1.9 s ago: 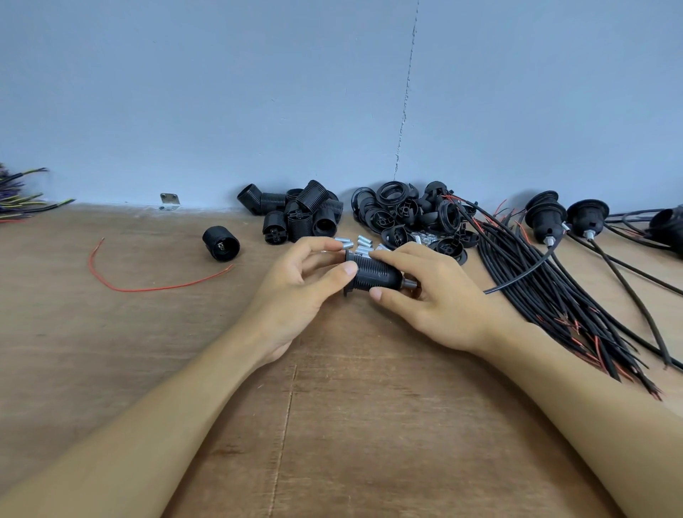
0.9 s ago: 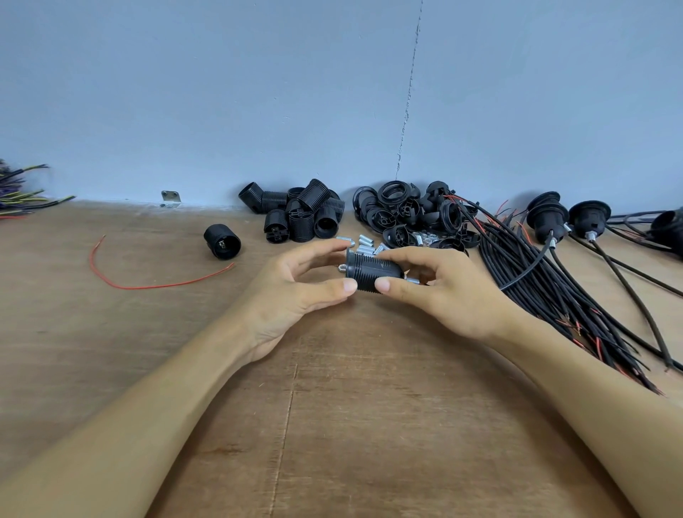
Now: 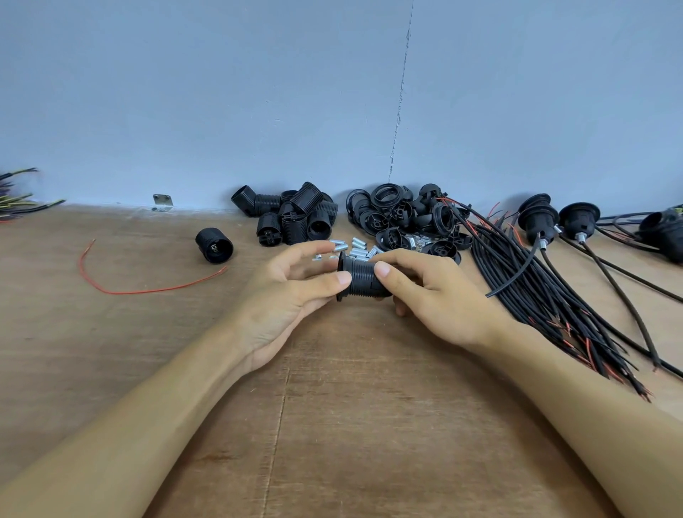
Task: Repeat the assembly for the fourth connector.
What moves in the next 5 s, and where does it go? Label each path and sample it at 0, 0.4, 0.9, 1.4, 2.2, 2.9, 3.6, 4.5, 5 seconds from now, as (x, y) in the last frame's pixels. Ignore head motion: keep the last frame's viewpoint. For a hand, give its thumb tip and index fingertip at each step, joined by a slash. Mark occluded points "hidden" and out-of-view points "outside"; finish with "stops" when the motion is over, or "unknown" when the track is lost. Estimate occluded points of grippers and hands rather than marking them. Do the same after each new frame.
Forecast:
left hand: (343, 283)/(340, 249) (345, 282)/(349, 256) (347, 283)/(353, 262) (336, 270)/(338, 249) (323, 247)/(340, 254) (325, 243)/(344, 253) (343, 283)/(347, 243) (356, 258)/(359, 243) (339, 270)/(348, 244)
right hand: (380, 265)/(367, 269) (380, 263)/(368, 275) (381, 261)/(369, 271) (380, 257)/(367, 264) (365, 269)/(355, 249) (368, 269)/(353, 250) (376, 255)/(362, 268) (376, 255)/(360, 261) (378, 261)/(364, 255)

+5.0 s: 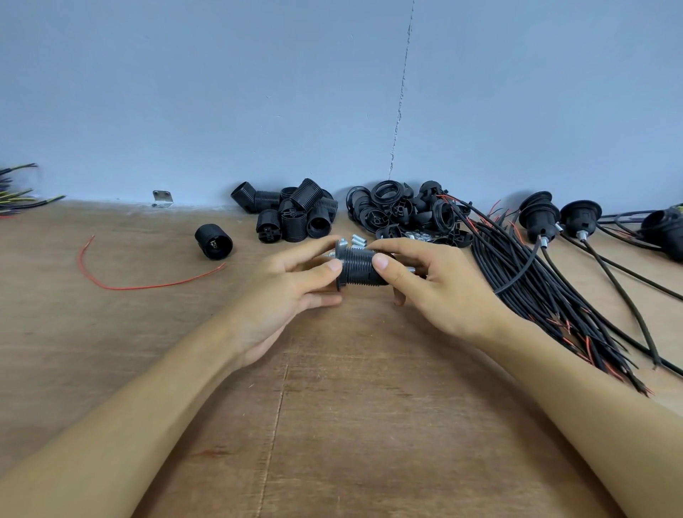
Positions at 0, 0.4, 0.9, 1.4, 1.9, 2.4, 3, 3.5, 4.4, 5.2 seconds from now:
black threaded lamp socket with cable: (362, 267) (364, 268) (361, 272) (358, 273) (367, 257) (357, 271) (364, 271) (364, 270) (358, 275) (363, 283)
black plastic socket ring: (339, 267) (341, 266) (337, 272) (332, 274) (319, 280) (330, 272) (309, 270) (325, 269) (333, 275) (337, 282)
left hand: (339, 267)/(347, 240) (338, 272)/(346, 240) (332, 270)/(339, 248) (331, 264)/(328, 242) (342, 279)/(341, 256) (334, 251)/(351, 260) (318, 258)/(315, 268) (324, 245)/(341, 262) (331, 269)/(337, 252) (335, 284)/(343, 256)
right hand: (378, 257)/(364, 252) (377, 256)/(365, 260) (373, 258)/(361, 263) (372, 257)/(358, 263) (382, 245)/(367, 245) (373, 260)/(361, 259) (369, 276)/(365, 253) (367, 279)/(362, 249) (367, 273)/(361, 250) (372, 260)/(405, 296)

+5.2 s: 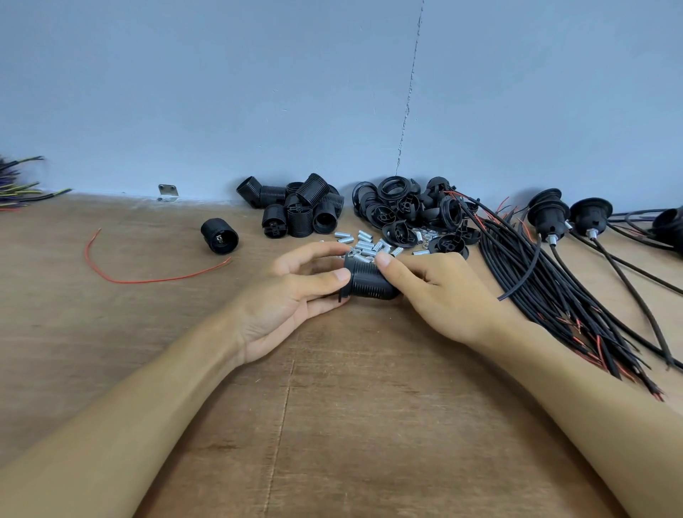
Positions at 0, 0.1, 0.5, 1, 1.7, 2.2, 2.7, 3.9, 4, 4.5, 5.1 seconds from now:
left hand: (342, 280)/(350, 252) (344, 284)/(350, 252) (344, 285)/(349, 251) (344, 285)/(350, 251) (343, 283)/(348, 248) (342, 275)/(344, 244) (348, 279)/(348, 246) (355, 285)/(354, 246) stops
right hand: (380, 256)/(412, 292) (380, 255)/(395, 286) (374, 276)/(393, 298) (368, 294)/(380, 279) (369, 281)/(367, 271) (369, 274)/(368, 255) (373, 267)/(374, 275) (366, 297)/(368, 231) (368, 289)/(369, 228) (360, 300)/(363, 221) (367, 290)/(368, 217)

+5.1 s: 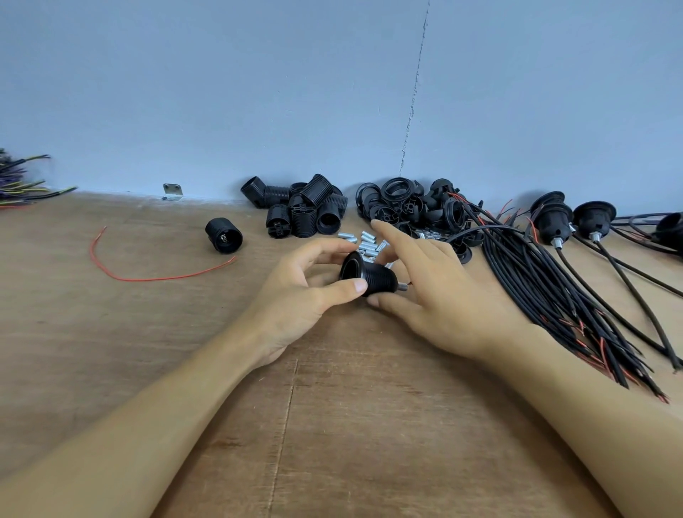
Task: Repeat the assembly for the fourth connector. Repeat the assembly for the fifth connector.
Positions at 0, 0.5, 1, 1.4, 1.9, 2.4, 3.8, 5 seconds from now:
black threaded lamp socket with cable: (375, 277) (374, 276) (372, 274) (376, 270) (363, 263) (344, 256) (538, 205) hidden
black plastic socket ring: (352, 273) (353, 274) (354, 272) (354, 267) (342, 261) (327, 253) (529, 202) hidden
small silver threaded tube: hidden hidden (335, 293) (335, 293) (350, 288) (340, 290) hidden hidden
left hand: (360, 287)/(357, 248) (364, 290)/(359, 249) (371, 290)/(363, 243) (355, 295)/(362, 236) (341, 291)/(340, 293) (359, 291)/(355, 293) (366, 288)/(370, 296) (369, 290)/(369, 300)
right hand: (371, 291)/(372, 219) (365, 294)/(372, 216) (375, 289)/(369, 223) (380, 280)/(373, 222) (370, 275)/(357, 239) (360, 257)/(345, 225) (544, 205)/(549, 199) (498, 227)/(509, 248)

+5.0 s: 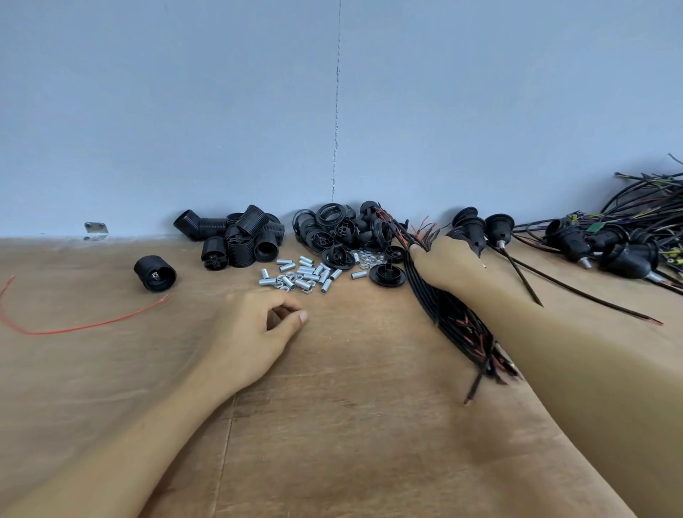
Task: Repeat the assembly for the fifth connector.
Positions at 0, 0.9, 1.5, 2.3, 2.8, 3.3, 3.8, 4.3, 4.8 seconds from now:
black threaded lamp socket with cable: hidden (464, 248) (457, 244) (455, 241) (446, 243) stops
black plastic socket ring: hidden (454, 243) (447, 237) (446, 234) (437, 236) stops
small silver threaded tube: hidden hidden hidden (306, 332) (284, 314) (261, 295) (266, 297) (278, 298) (281, 287)
small silver hex nut: hidden hidden hidden hidden hidden hidden (305, 294) (312, 295) (291, 277)
left hand: (306, 314)/(305, 324) (305, 315)/(305, 321) (309, 322)/(309, 327) (326, 331)/(327, 332) (303, 302)/(304, 307) (268, 287)/(276, 286) (275, 293)/(277, 298) (277, 302)/(280, 292) (275, 293)/(274, 286)
right hand: (420, 244)/(432, 261) (464, 272)/(490, 253) (496, 280)/(491, 270) (463, 256)/(475, 273) (382, 252)/(378, 246) (310, 280)/(308, 277) (304, 291)/(307, 287) (309, 297)/(304, 283) (295, 275)/(286, 280)

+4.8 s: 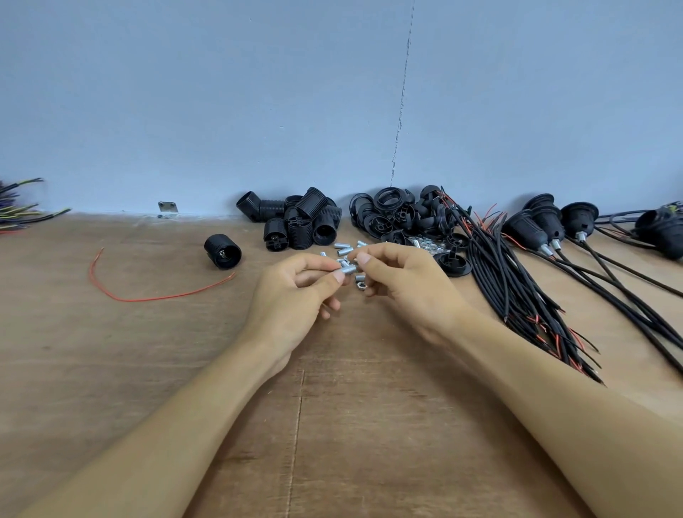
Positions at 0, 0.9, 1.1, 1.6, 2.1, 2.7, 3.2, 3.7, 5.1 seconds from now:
small silver threaded tube: (347, 269) (347, 269) (348, 271) (351, 272) (345, 267) (333, 262) (335, 265) (339, 271) (339, 274)
small silver hex nut: (355, 260) (353, 268) (354, 270) (358, 271) (350, 267) (338, 260) (339, 264) (345, 270) (344, 274)
right hand: (360, 258)/(350, 263) (360, 269)/(352, 263) (356, 261)/(354, 269) (355, 252)/(356, 286) (379, 222)/(353, 281) (359, 243)/(348, 278) (360, 239)/(353, 270) (363, 249)/(367, 280) (342, 284)/(333, 259)

